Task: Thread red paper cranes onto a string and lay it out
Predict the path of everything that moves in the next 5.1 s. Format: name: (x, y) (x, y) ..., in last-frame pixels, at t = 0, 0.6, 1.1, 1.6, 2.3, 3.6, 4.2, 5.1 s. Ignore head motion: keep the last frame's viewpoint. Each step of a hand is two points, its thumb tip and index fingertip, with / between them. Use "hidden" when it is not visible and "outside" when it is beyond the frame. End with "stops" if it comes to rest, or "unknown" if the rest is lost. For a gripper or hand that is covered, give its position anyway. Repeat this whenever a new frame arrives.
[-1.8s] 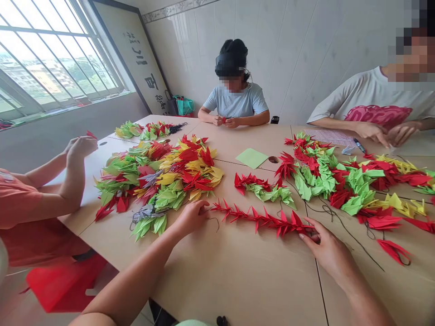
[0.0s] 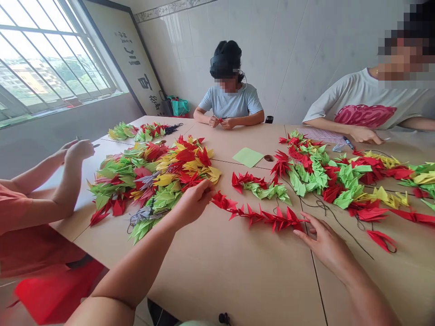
string of red paper cranes: (257, 216) (269, 220) (284, 205) (277, 199) (263, 198) (270, 187) (270, 190) (273, 194)
left hand: (213, 192)/(212, 197) (268, 193)/(270, 198) (278, 195)/(290, 187) (276, 195)/(275, 194) (262, 175)/(267, 186) (267, 183)/(268, 177) (273, 189)/(273, 181) (269, 185)/(272, 187)
right hand: (296, 227)/(300, 213) (259, 201)/(255, 212) (296, 180)/(291, 175) (311, 179)/(305, 175) (281, 191)/(277, 190) (296, 189)/(295, 192) (293, 187)/(293, 194) (306, 189)/(305, 191)

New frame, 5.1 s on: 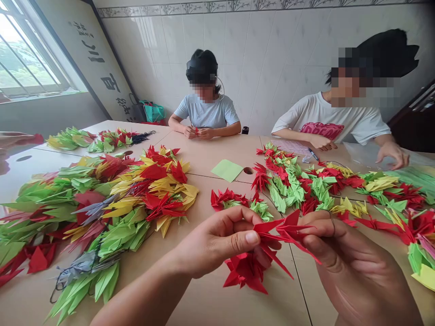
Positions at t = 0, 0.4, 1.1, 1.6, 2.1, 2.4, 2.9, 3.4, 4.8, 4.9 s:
string of red paper cranes: (265, 244) (266, 245) (269, 247) (254, 243) (268, 233) (270, 235) (269, 229) stops
left hand: (260, 234)/(263, 233) (257, 231)/(261, 237) (274, 272)/(266, 238) (262, 227)/(253, 233) (266, 235)/(264, 223) (275, 263)/(268, 214) (271, 245)/(259, 225) (270, 241)/(259, 237) (269, 237)/(259, 242) (267, 236)/(257, 239)
right hand: (306, 237)/(303, 236) (307, 236)/(301, 236) (286, 235)/(285, 243) (278, 237)/(271, 231) (285, 223)/(284, 226) (295, 224)/(290, 220) (309, 221)/(306, 220) (292, 222)/(288, 230) (272, 231)/(271, 238) (265, 232)/(265, 235)

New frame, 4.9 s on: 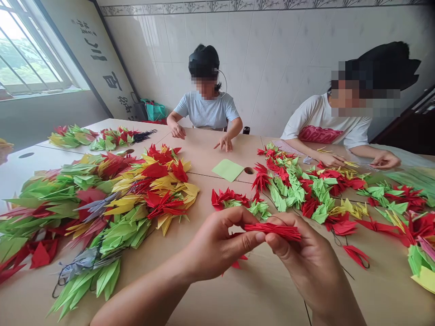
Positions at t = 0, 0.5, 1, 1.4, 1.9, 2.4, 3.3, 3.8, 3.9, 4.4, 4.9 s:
string of red paper cranes: (268, 231) (280, 232) (276, 241) (274, 244) (274, 240) (267, 231) (268, 240) (268, 248) (268, 248) (274, 235) (273, 233)
left hand: (268, 235)/(257, 238) (277, 262)/(276, 237) (271, 251)/(266, 256) (265, 252)/(264, 256) (261, 232)/(265, 258) (258, 219)/(259, 214) (252, 238)/(251, 224) (251, 241)/(251, 232) (252, 240)/(252, 229) (267, 246)/(260, 230) (267, 239)/(260, 236)
right hand: (266, 232)/(265, 234) (301, 224)/(294, 223) (317, 224)/(308, 220) (320, 229)/(310, 221) (291, 236)/(286, 227) (282, 231)/(280, 224) (286, 242)/(283, 231) (276, 255)/(272, 245) (278, 254)/(272, 243) (284, 234)/(282, 225) (275, 233)/(273, 225)

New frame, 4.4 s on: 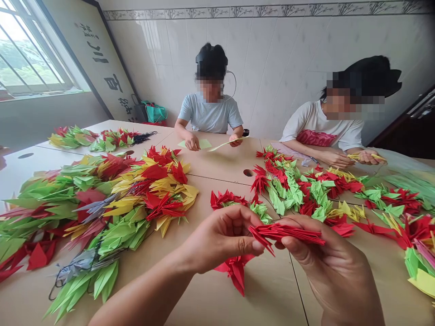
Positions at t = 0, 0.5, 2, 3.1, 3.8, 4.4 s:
string of red paper cranes: (272, 235) (271, 233) (312, 230) (309, 225) (303, 229) (300, 225)
left hand: (266, 246)/(258, 231) (265, 239)/(258, 237) (266, 245)/(260, 236) (250, 224)/(255, 228) (243, 225)/(259, 229) (242, 225)/(254, 230)
right hand: (282, 234)/(279, 226) (273, 233)/(271, 226) (323, 224)/(315, 222) (312, 221)/(307, 219) (296, 230)/(293, 228) (297, 225)/(290, 217)

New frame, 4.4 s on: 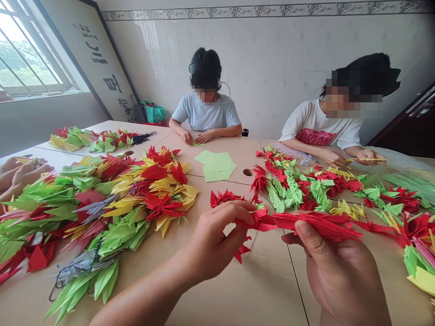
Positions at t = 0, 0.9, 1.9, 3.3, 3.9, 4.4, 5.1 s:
string of red paper cranes: (299, 224) (290, 224) (287, 229) (296, 226) (324, 227) (331, 227) (295, 228)
left hand: (242, 225)/(254, 230) (260, 231)/(252, 204) (253, 225)/(266, 223) (274, 264)/(265, 222) (264, 254)/(265, 238) (270, 248)/(259, 226) (269, 251)/(255, 238)
right hand: (296, 224)/(290, 216) (287, 221)/(281, 213) (281, 232)/(278, 227) (294, 224)/(283, 226) (327, 220)/(316, 221) (336, 224)/(325, 226) (285, 220)/(279, 226)

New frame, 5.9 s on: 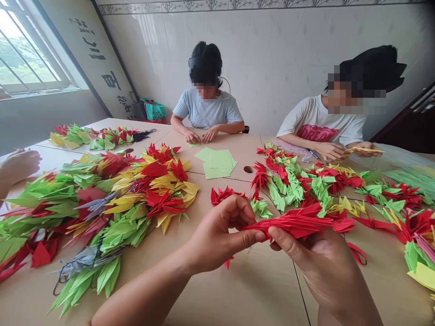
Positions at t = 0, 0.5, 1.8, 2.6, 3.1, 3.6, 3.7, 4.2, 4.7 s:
string of red paper cranes: (292, 225) (324, 223) (316, 220) (303, 217) (307, 224) (303, 222) (302, 223) (291, 223) (321, 220)
left hand: (269, 235)/(252, 222) (268, 273)/(271, 220) (254, 226)/(253, 206) (265, 232)/(253, 209) (250, 207)/(249, 199) (256, 218)/(264, 221) (265, 230)/(263, 224) (265, 225)/(254, 229) (269, 264)/(265, 214)
right hand: (270, 222)/(269, 231) (315, 217)/(317, 224) unknown

